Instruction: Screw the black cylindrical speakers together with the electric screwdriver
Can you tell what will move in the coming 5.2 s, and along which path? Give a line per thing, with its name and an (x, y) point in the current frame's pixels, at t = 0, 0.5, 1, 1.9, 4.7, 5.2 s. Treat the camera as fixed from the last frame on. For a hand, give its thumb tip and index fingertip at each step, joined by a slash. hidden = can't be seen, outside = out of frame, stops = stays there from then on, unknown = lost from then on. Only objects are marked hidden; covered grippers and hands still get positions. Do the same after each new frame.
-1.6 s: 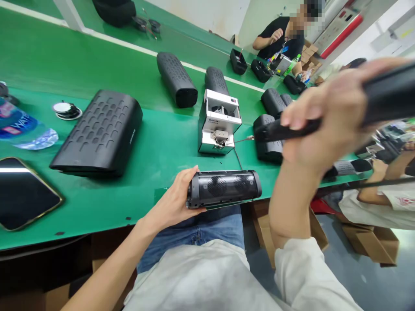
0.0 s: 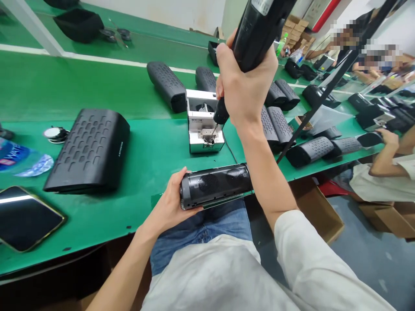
black electric screwdriver: (252, 43) (339, 93) (388, 187) (383, 170) (264, 169) (382, 203)
black cylindrical speaker: (217, 186) (218, 185) (217, 186) (214, 189) (161, 75) (161, 75)
black cylindrical speaker: (206, 79) (206, 79) (206, 79) (206, 79) hidden (221, 170)
right hand: (197, 24)/(227, 52) (313, 62)/(336, 42) (381, 139)/outside (313, 165)/(324, 170) (257, 168)/(252, 168) (367, 201)/(363, 188)

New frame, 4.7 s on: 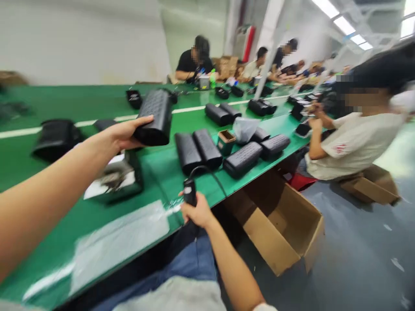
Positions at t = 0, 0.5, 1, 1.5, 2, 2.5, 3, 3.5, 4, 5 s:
black electric screwdriver: (190, 195) (217, 217) (119, 171) outside (27, 105) (21, 112) (1, 114) (21, 131) outside hidden
black cylindrical speaker: hidden (134, 214) (138, 239) (141, 236) stops
right hand: (176, 199)/(179, 198) (203, 220)/(212, 203) unknown

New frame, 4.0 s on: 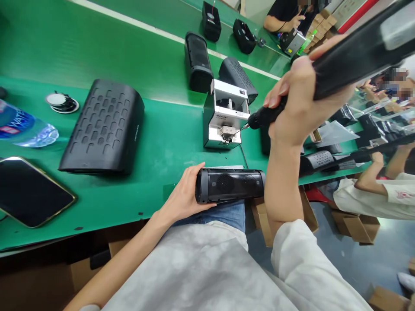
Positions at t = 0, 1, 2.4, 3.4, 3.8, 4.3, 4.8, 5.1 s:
black electric screwdriver: (334, 71) hidden (395, 60) (330, 55) (340, 82) (328, 116) (310, 132) (305, 137)
left hand: (214, 202)/(207, 162) (214, 203)/(207, 163) (212, 201)/(207, 166) (213, 201)/(206, 165) (213, 202)/(207, 164) (214, 202)/(207, 165) (211, 202)/(206, 167) (206, 200)/(204, 167)

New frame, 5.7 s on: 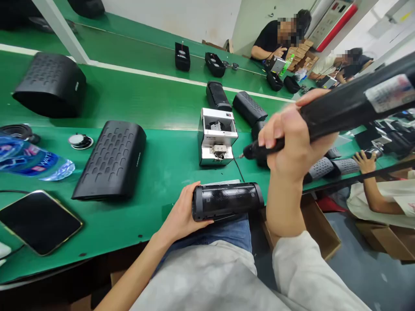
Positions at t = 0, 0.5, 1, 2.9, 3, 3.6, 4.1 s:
black electric screwdriver: (327, 114) (306, 83) (276, 88) (311, 117) (333, 104) (271, 83) (349, 109)
black cylindrical speaker: (227, 201) (227, 200) (226, 200) (215, 200) (216, 200) (224, 201) (226, 201)
right hand: (277, 98)/(287, 107) (260, 76)/(261, 91) (245, 77)/(248, 89) (287, 125)/(275, 121) (292, 117)/(281, 114) (239, 87)/(247, 94) (300, 107)/(299, 114)

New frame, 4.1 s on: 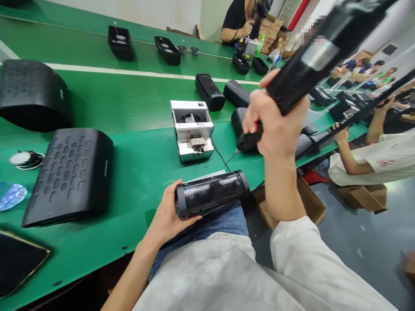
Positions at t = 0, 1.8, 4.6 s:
black electric screwdriver: (297, 76) (278, 123) (203, 251)
black cylindrical speaker: (212, 194) (207, 193) (201, 198)
right hand: (250, 81)/(256, 91) (247, 131)/(258, 128) (148, 259)/(154, 245)

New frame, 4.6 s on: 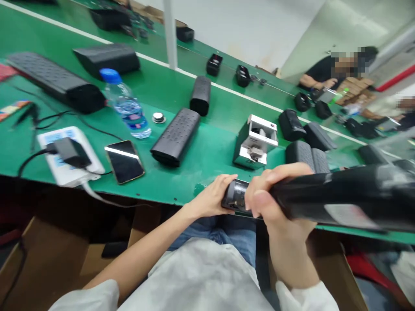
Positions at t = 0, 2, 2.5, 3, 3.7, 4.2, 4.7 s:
black electric screwdriver: (331, 199) hidden hidden outside (343, 106) outside outside
black cylindrical speaker: (243, 198) (255, 201) stops

